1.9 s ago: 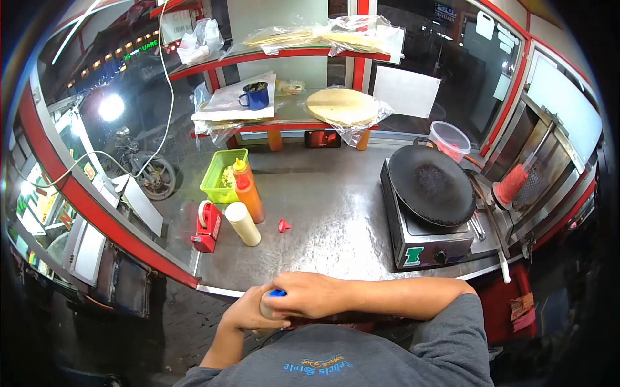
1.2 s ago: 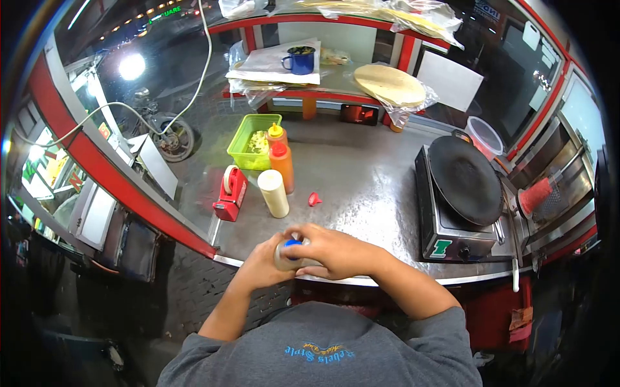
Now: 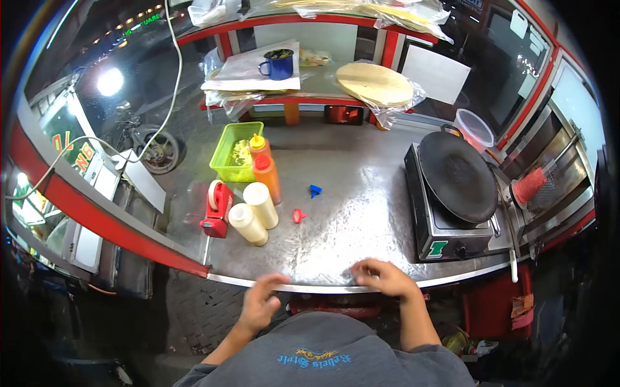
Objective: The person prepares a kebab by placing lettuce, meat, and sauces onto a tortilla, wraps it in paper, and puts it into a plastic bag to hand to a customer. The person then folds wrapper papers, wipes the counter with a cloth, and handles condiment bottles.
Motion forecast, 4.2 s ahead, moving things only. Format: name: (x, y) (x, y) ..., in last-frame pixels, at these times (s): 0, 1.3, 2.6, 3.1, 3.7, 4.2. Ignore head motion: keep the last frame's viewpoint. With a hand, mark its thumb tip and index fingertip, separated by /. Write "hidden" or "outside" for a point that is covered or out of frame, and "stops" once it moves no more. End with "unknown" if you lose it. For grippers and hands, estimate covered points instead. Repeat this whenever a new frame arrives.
red checkered cloth: hidden (473, 330) (508, 321) (497, 320) (467, 332) hidden
left hand: (279, 300)/(278, 275) (427, 310)/(424, 295) (431, 314)/(432, 305) (422, 310)/(418, 299) (427, 303)/(420, 301) (440, 323)/(437, 322)
right hand: (358, 281)/(354, 270) (414, 308)/(407, 310) (418, 308)/(414, 311) (411, 310)/(410, 309) (405, 331)/(407, 328) (412, 332)/(412, 327)

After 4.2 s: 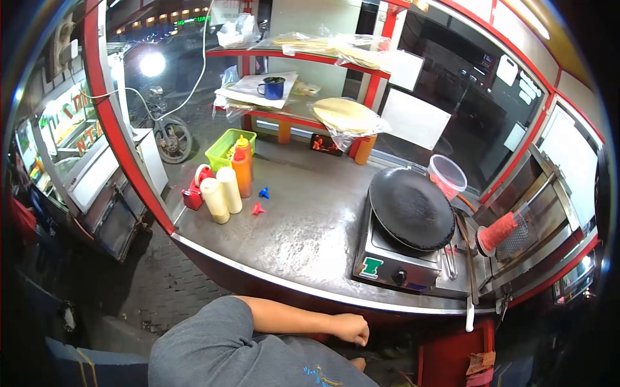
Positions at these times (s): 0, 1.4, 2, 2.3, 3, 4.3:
red checkered cloth: hidden (318, 326) (330, 325) stops
left hand: (363, 344)/(361, 343) (282, 363)/(304, 368) (283, 366)/(305, 369) (286, 366)/(307, 369) (289, 369)/(309, 373) (292, 367)/(310, 371)
right hand: (349, 364)/(351, 359) (351, 328)/(357, 320) (353, 333)/(354, 327) (347, 354)/(344, 354) (347, 331)/(354, 323) (336, 360)/(341, 357)

